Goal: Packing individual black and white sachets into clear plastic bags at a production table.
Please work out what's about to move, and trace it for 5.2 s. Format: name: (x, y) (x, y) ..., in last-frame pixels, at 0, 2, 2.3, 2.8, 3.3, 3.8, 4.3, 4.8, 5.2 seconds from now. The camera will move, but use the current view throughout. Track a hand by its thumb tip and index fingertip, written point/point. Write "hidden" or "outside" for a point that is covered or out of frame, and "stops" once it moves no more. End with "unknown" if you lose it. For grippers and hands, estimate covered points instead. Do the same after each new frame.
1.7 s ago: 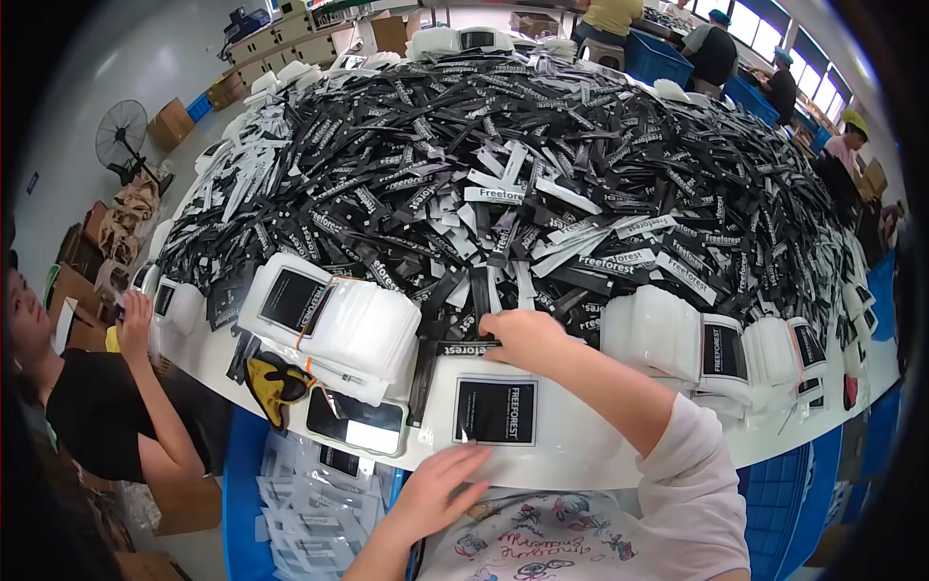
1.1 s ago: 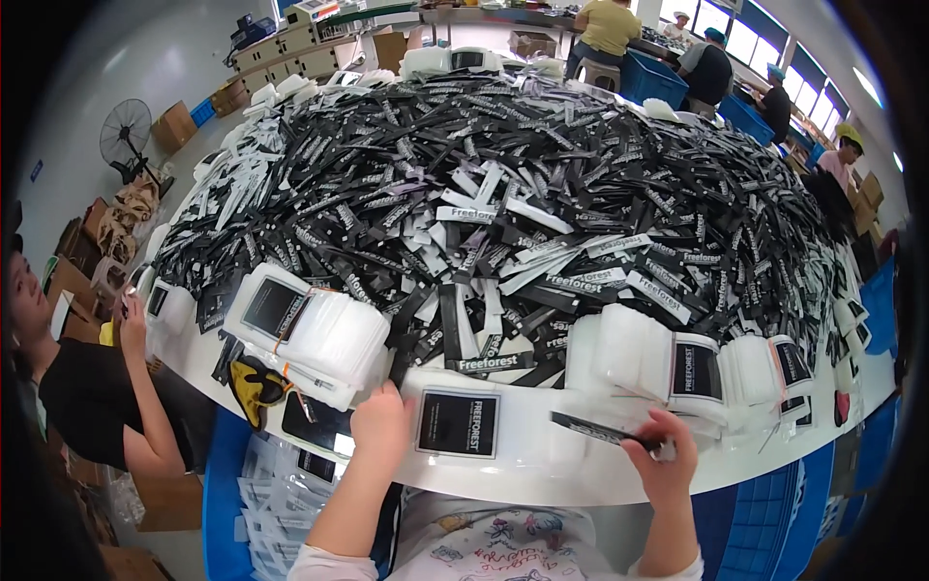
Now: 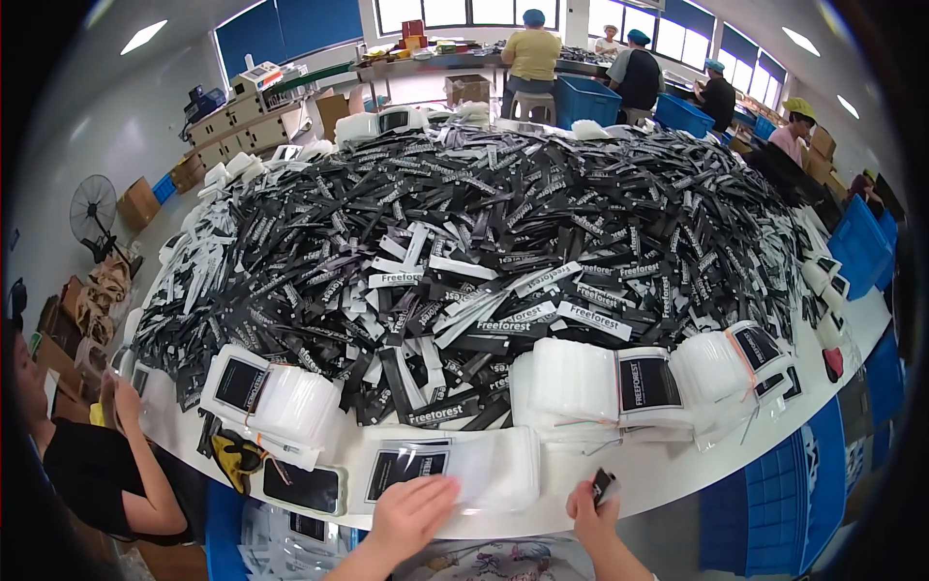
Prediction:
black Freeforest sachet: (601, 485) (525, 518) (525, 525) hidden hidden hidden hidden hidden hidden
clear plastic bag with black label: (433, 471) (451, 533) (454, 533) (472, 541) (464, 537) (472, 534) (304, 562) hidden hidden
black and white Freeforest sachet: hidden hidden hidden hidden hidden hidden hidden (430, 365) (405, 361)
left hand: (457, 513)/(462, 491) (512, 567)/(451, 501) (510, 570)/(452, 498) (489, 571)/(466, 492) (482, 550)/(427, 472) (476, 543)/(480, 525) (317, 573)/(317, 553) (429, 540)/(427, 503) (463, 510)/(465, 488)
right hand: (573, 482)/(578, 492) (523, 521)/(494, 501) (498, 552)/(519, 490) (501, 566)/(495, 553) (500, 547)/(492, 538) (494, 540)/(492, 529) (452, 422)/(433, 411) (433, 406)/(435, 394) (407, 376)/(418, 362)

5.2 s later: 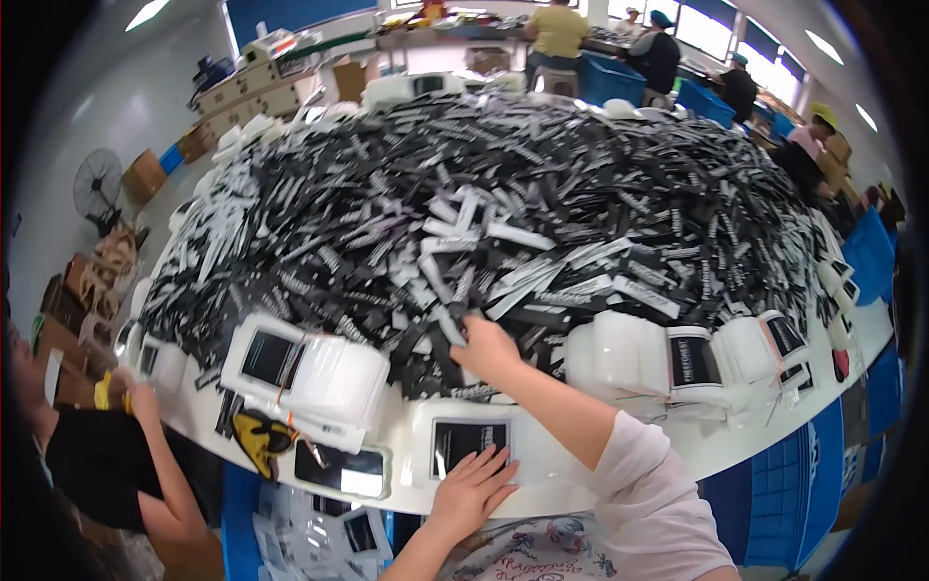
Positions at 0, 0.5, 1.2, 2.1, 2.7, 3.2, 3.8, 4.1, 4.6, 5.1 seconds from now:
black and white Freeforest sachet: (451, 331) (666, 448) (587, 496) (571, 501) (574, 505) hidden hidden hidden hidden hidden
clear plastic bag with black label: (493, 447) (482, 447) (537, 498) (532, 516) (524, 510) (524, 515) (497, 541) (327, 547) hidden hidden
black and white Freeforest sachet: hidden hidden hidden hidden hidden hidden hidden hidden (468, 337) (692, 439)
left hand: (512, 487)/(515, 463) (491, 481)/(494, 473) (557, 528)/(544, 482) (540, 540)/(537, 489) (559, 537)/(514, 459) (537, 533)/(511, 452) (485, 540)/(496, 518) (352, 565)/(339, 547) (387, 517)/(376, 505) (362, 575)/(363, 574)
right hand: (454, 347)/(464, 333) (636, 444)/(637, 434) (548, 511)/(562, 478) (541, 517)/(564, 504) (549, 517)/(559, 458) (559, 523)/(550, 514) (518, 527)/(512, 517) (469, 395)/(465, 382) (489, 356)/(466, 350) (712, 453)/(695, 436)

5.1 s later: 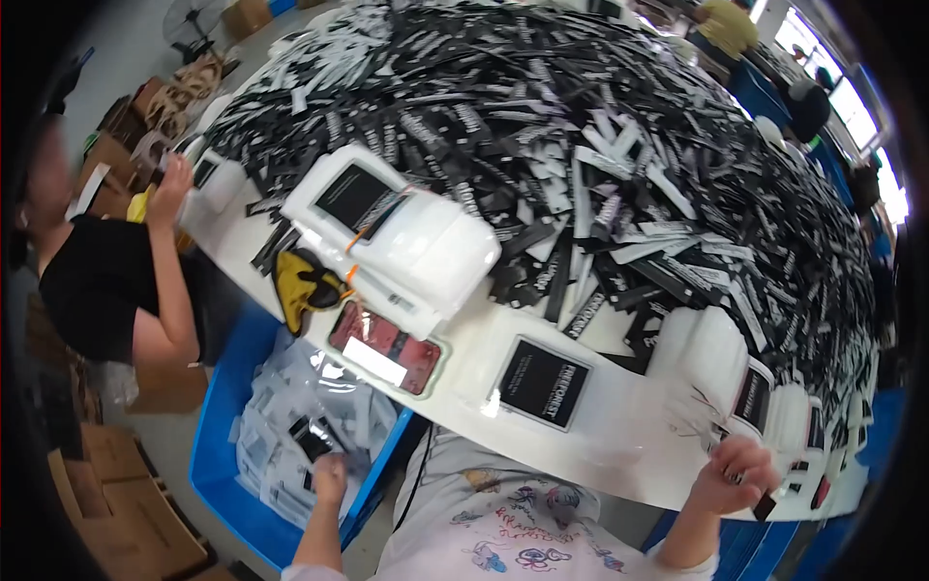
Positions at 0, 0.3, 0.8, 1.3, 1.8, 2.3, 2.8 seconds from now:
black and white Freeforest sachet: (743, 476) (684, 490) (639, 467) (587, 487) (583, 486) (640, 495) hidden
clear plastic bag with black label: (563, 389) (563, 389) (557, 434) (551, 460) (554, 483) (583, 490) (580, 480)
left hand: (340, 459)/(341, 458) (517, 448)/(535, 418) (553, 485)/(575, 480) (562, 500)/(592, 450) (555, 505)/(579, 475) (581, 521)/(600, 440) (576, 513)/(600, 422)
right hand: (754, 498)/(743, 474) (682, 480)/(676, 475) (606, 471)/(615, 461) (569, 483)/(584, 464) (556, 493)/(578, 475) (612, 500)/(602, 453) (582, 507)/(587, 494)

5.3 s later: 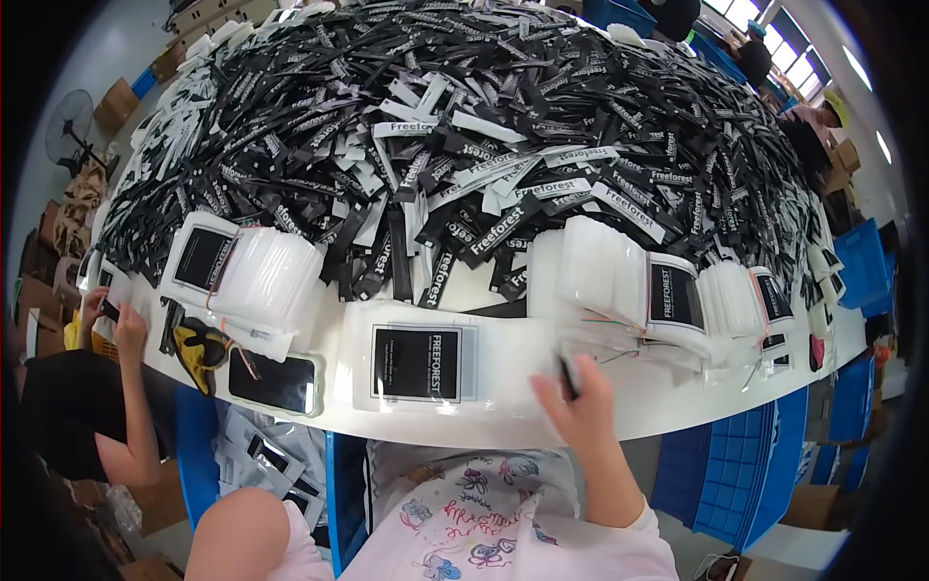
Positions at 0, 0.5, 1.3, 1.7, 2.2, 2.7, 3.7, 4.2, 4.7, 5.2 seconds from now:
black Freeforest sachet: (566, 376) (591, 380) (505, 450) (531, 440) (539, 426) (538, 467) hidden hidden hidden hidden
clear plastic bag with black label: (444, 363) (495, 344) (472, 448) (471, 447) (458, 430) (454, 441) (481, 435) (314, 479) hidden hidden
black and white Freeforest sachet: hidden hidden hidden hidden hidden hidden hidden hidden (452, 191) (487, 191)
right hand: (543, 374)/(564, 366) (563, 375)/(579, 368) (469, 461)/(477, 442) (491, 448)/(508, 426) (548, 407)/(504, 389) (509, 446)/(484, 409) (505, 433)/(512, 410) (455, 340)/(452, 318) (465, 211)/(464, 195) (491, 206)/(494, 197)

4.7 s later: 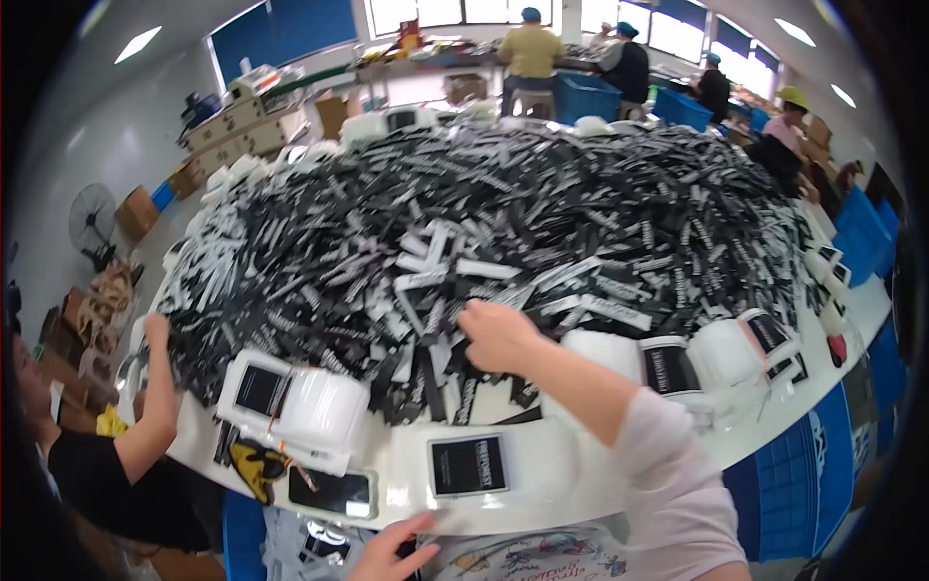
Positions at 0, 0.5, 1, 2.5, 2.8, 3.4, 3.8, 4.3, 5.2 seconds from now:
black and white Freeforest sachet: (462, 328) (488, 332) (632, 464) (559, 510) (556, 513) hidden hidden hidden hidden
clear plastic bag with black label: (485, 463) (496, 466) (503, 470) (491, 526) (504, 526) (492, 522) (505, 531) (363, 558) hidden
left hand: (432, 551)/(424, 515) (490, 507)/(495, 479) (503, 517)/(516, 502) (542, 539)/(513, 486) (547, 549)/(504, 487) (517, 544)/(475, 469) (503, 526)/(505, 515) (361, 574)/(362, 555) (493, 507)/(500, 478)
right hand: (475, 343)/(472, 329) (492, 343)/(493, 335) (624, 460)/(615, 472) (538, 512)/(525, 501) (529, 521)/(515, 478) (527, 541)/(523, 531) (531, 517)/(532, 506) (497, 418)/(492, 410) (475, 404)/(466, 397)

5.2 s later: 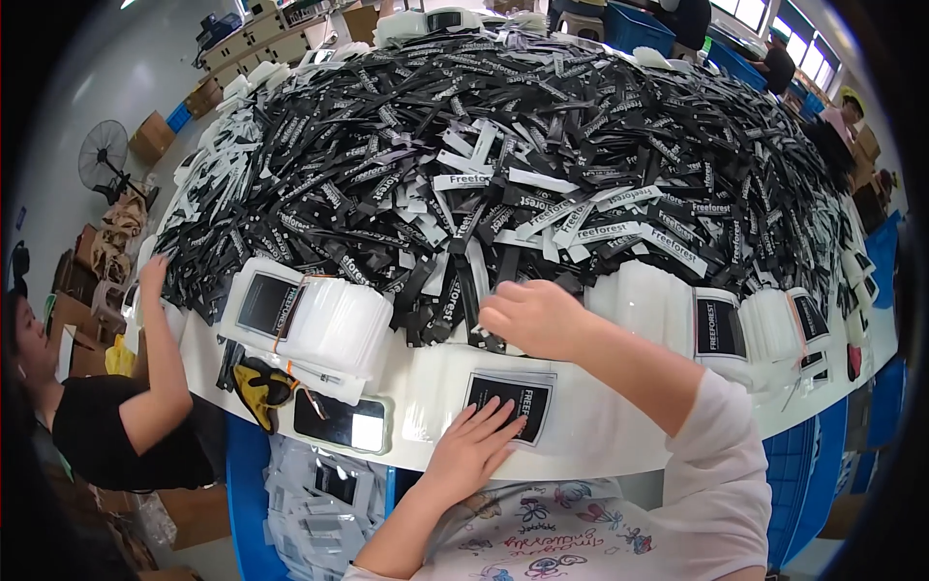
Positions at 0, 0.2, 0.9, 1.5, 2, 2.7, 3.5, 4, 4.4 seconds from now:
black and white Freeforest sachet: (491, 331) (665, 401) (601, 476) (578, 500) (635, 463) hidden hidden hidden hidden
clear plastic bag with black label: (520, 408) (502, 410) (535, 460) (561, 503) (569, 489) (558, 481) (360, 537) hidden hidden
black and white Freeforest sachet: hidden hidden hidden hidden hidden hidden hidden (493, 272) (673, 391)
left hand: (509, 450)/(520, 418) (499, 451)/(512, 426) (559, 499)/(564, 451) (547, 529)/(559, 475) (556, 512)/(530, 442) (550, 514)/(548, 438) (345, 549)/(348, 517) (520, 455)/(526, 415) (502, 456)/(514, 428)
right hand: (503, 330)/(493, 321) (634, 382)/(632, 364) (575, 471)/(586, 455) (540, 510)/(551, 497) (646, 457)/(609, 447) (554, 506)/(555, 494) (538, 305)/(528, 291) (533, 297)/(511, 292) (641, 387)/(640, 382)

